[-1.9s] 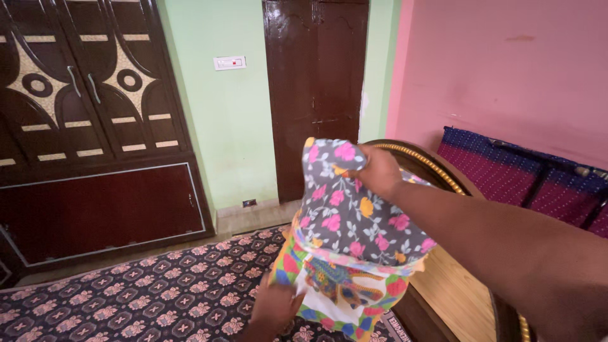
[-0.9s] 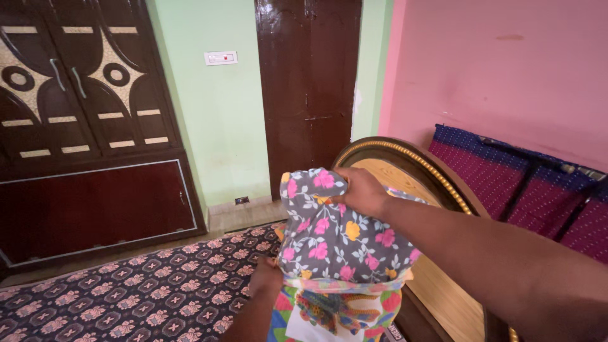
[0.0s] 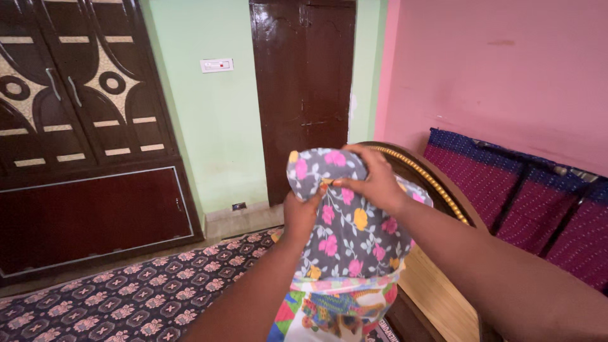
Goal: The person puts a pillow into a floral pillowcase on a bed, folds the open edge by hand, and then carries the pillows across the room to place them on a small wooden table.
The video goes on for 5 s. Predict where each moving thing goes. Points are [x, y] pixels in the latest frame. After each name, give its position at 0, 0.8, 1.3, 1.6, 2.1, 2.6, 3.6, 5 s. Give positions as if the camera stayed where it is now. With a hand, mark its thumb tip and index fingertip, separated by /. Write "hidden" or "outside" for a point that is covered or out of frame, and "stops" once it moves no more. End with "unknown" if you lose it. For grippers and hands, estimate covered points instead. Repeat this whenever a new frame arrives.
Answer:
grey floral pillow: [348, 249] [328, 222] [313, 245] [319, 253] [311, 248] [307, 247] [297, 245] [314, 268]
colourful elephant-print pillowcase: [334, 309] [331, 295] [374, 303] [377, 309] [369, 304] [366, 297] [358, 303] [374, 322]
left hand: [324, 190]/[321, 184] [273, 164]/[269, 157] [353, 183]/[316, 131] [355, 186]/[330, 167] [339, 171]/[322, 158] [336, 172]/[321, 158] [326, 163]/[311, 157] [342, 187]/[329, 175]
right hand: [340, 186]/[348, 152] [385, 192]/[387, 181] [349, 187]/[354, 169] [353, 192]/[357, 172] [378, 174]/[362, 171] [368, 201]/[360, 203] [371, 226]/[369, 215] [351, 215]/[381, 150]

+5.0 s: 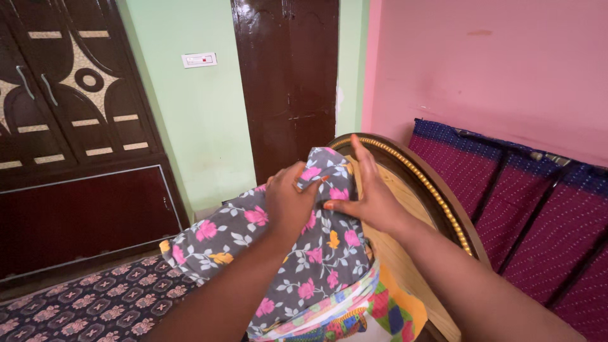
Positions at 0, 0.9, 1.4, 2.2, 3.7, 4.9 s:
grey floral pillow: [295, 261] [299, 241] [298, 228] [335, 214] [361, 268] [363, 258]
colourful elephant-print pillowcase: [353, 312] [334, 315] [331, 310] [313, 297] [281, 301] [291, 306]
left hand: [321, 180]/[307, 169] [280, 220]/[258, 195] [239, 275]/[244, 269] [279, 204]/[268, 191] [319, 222]/[310, 205] [284, 261]/[290, 233]
right hand: [330, 208]/[358, 142] [328, 201]/[334, 180] [339, 184]/[344, 168] [389, 195]/[411, 167] [319, 235]/[323, 210] [336, 213]/[353, 195]

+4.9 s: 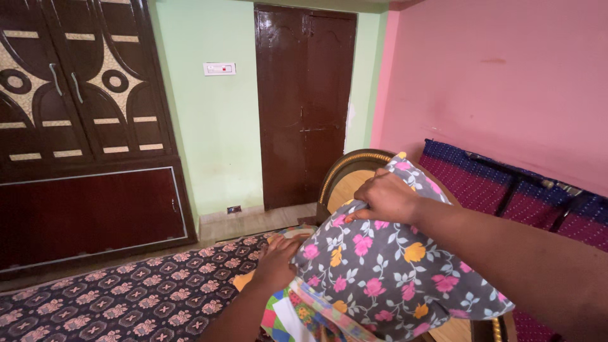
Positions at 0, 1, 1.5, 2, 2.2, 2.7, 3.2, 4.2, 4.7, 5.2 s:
grey floral pillow: [375, 271] [371, 272] [368, 280] [367, 284] [362, 277] [352, 263] [345, 248] [328, 245] [325, 251] [302, 272]
colourful elephant-print pillowcase: [299, 314] [297, 318] [299, 330] [297, 334] [297, 335] [320, 330] [340, 324] [377, 313] [397, 309] [424, 305]
left hand: [293, 267]/[300, 241] [285, 262]/[292, 245] [357, 251]/[344, 210] [351, 239]/[337, 230] [341, 231]/[332, 222] [322, 215]/[317, 210] [300, 201]/[297, 198] [258, 223]/[249, 220] [341, 220]/[322, 187] [349, 270]/[372, 211]
right hand: [351, 224]/[368, 208] [345, 222]/[359, 203] [343, 232]/[347, 210] [343, 234]/[343, 205] [389, 201]/[411, 169] [426, 252]/[437, 247] [392, 255]/[385, 250] [377, 234]/[381, 219] [360, 239]/[367, 213] [352, 259]/[358, 222]

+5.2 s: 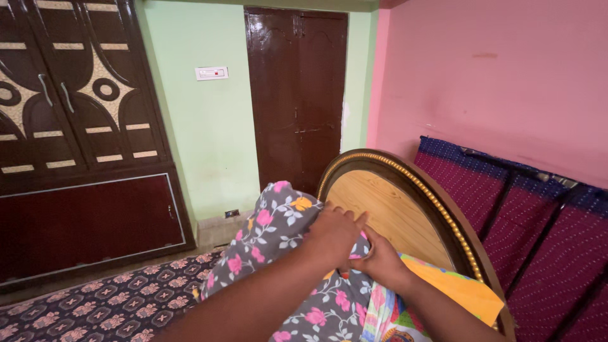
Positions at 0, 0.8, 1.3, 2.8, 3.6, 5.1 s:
grey floral pillow: [295, 280] [301, 289] [290, 289] [302, 281] [294, 281] [308, 275]
colourful elephant-print pillowcase: [418, 309] [398, 293] [383, 300] [421, 275] [412, 271] [404, 238]
left hand: [341, 276]/[362, 215] [349, 254]/[338, 232] [342, 247]/[334, 226] [323, 245]/[318, 218] [313, 226]/[297, 206] [264, 245]/[244, 233]
right hand: [345, 264]/[349, 226] [375, 261]/[377, 242] [358, 255]/[359, 241] [422, 236]/[428, 228] [427, 240]/[425, 239] [407, 187]/[410, 185]

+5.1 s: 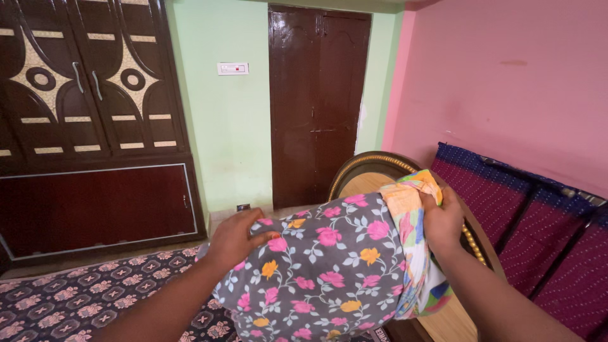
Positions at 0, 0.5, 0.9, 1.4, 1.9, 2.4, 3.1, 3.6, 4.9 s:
grey floral pillow: [318, 271] [337, 294] [338, 305] [326, 323] outside outside outside outside outside
colourful elephant-print pillowcase: [418, 242] [392, 242] [373, 264] [359, 286] [351, 301] [344, 330] outside outside outside
left hand: [277, 237]/[259, 225] [340, 273]/[321, 230] [348, 280]/[316, 238] [332, 287]/[322, 257] [308, 290]/[309, 283] [295, 309]/[297, 300] [300, 315]/[303, 305] [292, 315]/[294, 306] [289, 330]/[290, 319]
right hand: [424, 192]/[428, 190] [384, 202]/[394, 196] [351, 234]/[362, 218] [328, 265]/[334, 241] [384, 255]/[385, 242] [406, 319]/[380, 322] [384, 325]/[363, 326] outside outside

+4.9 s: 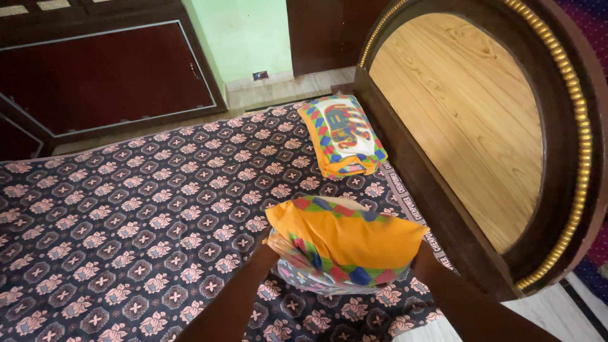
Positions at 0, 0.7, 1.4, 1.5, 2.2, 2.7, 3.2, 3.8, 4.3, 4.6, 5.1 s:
grey floral pillow: [334, 271] [335, 271] [336, 270] [336, 271] [337, 271] [339, 272] [340, 274] [339, 271] [340, 270] [343, 272] [347, 268]
colourful elephant-print pillowcase: [347, 241] [342, 234] [346, 240] [347, 241] [345, 240] [346, 242] [343, 239] [347, 230] [351, 227] [356, 226] [345, 210]
left hand: [319, 217]/[319, 205] [288, 235]/[288, 227] [292, 215]/[302, 223] [295, 219]/[302, 224] [291, 221]/[280, 214] [297, 223]/[287, 224] [295, 219]/[285, 206] [316, 227]/[290, 193] [308, 218]/[289, 191] [310, 218]/[290, 192] [312, 216]/[284, 192]
right hand: [402, 230]/[390, 230] [400, 222]/[398, 216] [393, 228]/[398, 224] [395, 229]/[401, 224] [386, 228]/[386, 231] [380, 236]/[392, 224] [381, 229]/[392, 223] [391, 220]/[404, 215] [397, 229]/[397, 209] [400, 206]/[408, 202] [363, 166]/[354, 170]

